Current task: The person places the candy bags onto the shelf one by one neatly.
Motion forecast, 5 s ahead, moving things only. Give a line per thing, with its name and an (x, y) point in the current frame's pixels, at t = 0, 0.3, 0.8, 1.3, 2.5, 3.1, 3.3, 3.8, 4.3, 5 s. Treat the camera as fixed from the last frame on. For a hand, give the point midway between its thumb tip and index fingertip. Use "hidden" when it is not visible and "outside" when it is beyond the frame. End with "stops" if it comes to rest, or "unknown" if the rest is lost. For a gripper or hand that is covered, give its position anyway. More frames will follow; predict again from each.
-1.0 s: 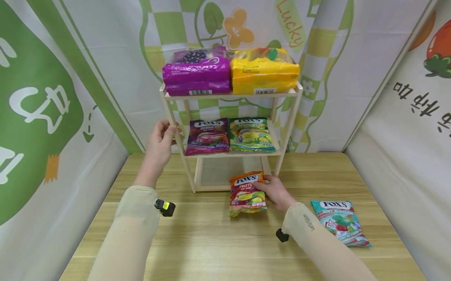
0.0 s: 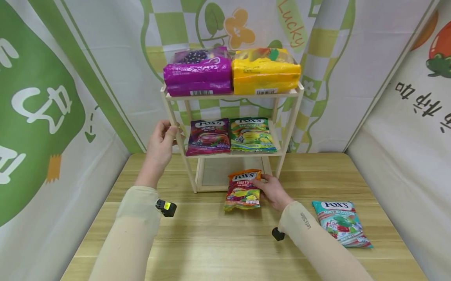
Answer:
orange Fox's Fruits candy bag: (243, 190) (242, 189) (240, 187) (237, 184) (233, 179) (229, 178) (229, 178) (226, 178) (224, 177) (219, 175)
right hand: (249, 176) (248, 175) (246, 174) (245, 172) (237, 173) (234, 175) (233, 175) (229, 176) (229, 176) (226, 181)

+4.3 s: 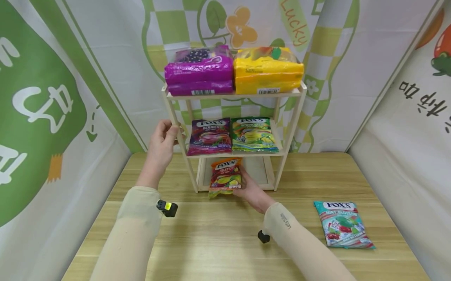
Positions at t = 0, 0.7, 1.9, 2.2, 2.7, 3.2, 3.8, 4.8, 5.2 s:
right hand: (230, 176) (227, 181) (229, 180) (230, 182) (237, 187) (251, 191) (277, 194) (319, 196) (330, 198)

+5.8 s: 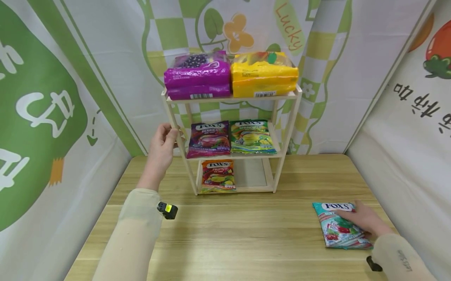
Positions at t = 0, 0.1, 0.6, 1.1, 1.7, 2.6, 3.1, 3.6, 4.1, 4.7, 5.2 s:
teal Fox's Mint Blossom candy bag: (341, 226) (341, 225) (340, 226) (338, 225) (332, 222) (324, 221) (318, 218) (313, 217) (308, 215) (303, 215) (297, 213)
right hand: (337, 203) (338, 204) (337, 215) (334, 214) (332, 207) (322, 204) (317, 200) (314, 198) (309, 197) (304, 196) (300, 194)

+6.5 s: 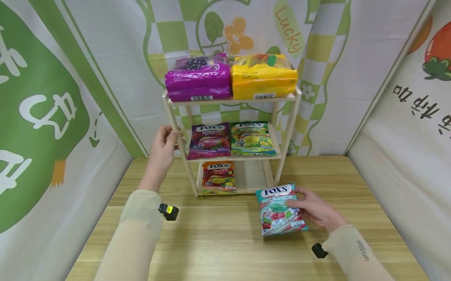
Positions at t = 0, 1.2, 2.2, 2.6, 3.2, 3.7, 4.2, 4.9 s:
teal Fox's Mint Blossom candy bag: (280, 210) (264, 205) (257, 201) (256, 200) (252, 194) (251, 193) stops
right hand: (281, 193) (266, 191) (259, 188) (258, 188) (259, 185) (259, 185) (253, 188) (248, 196)

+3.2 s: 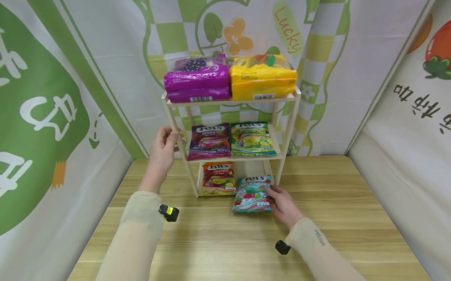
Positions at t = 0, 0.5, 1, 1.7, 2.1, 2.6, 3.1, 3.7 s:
teal Fox's Mint Blossom candy bag: (252, 194) (251, 193) (252, 192) (252, 191) (251, 187) (251, 183) (251, 178) hidden
right hand: (259, 185) (260, 185) (254, 189) (248, 197) (249, 193) (251, 191) (251, 187) unknown

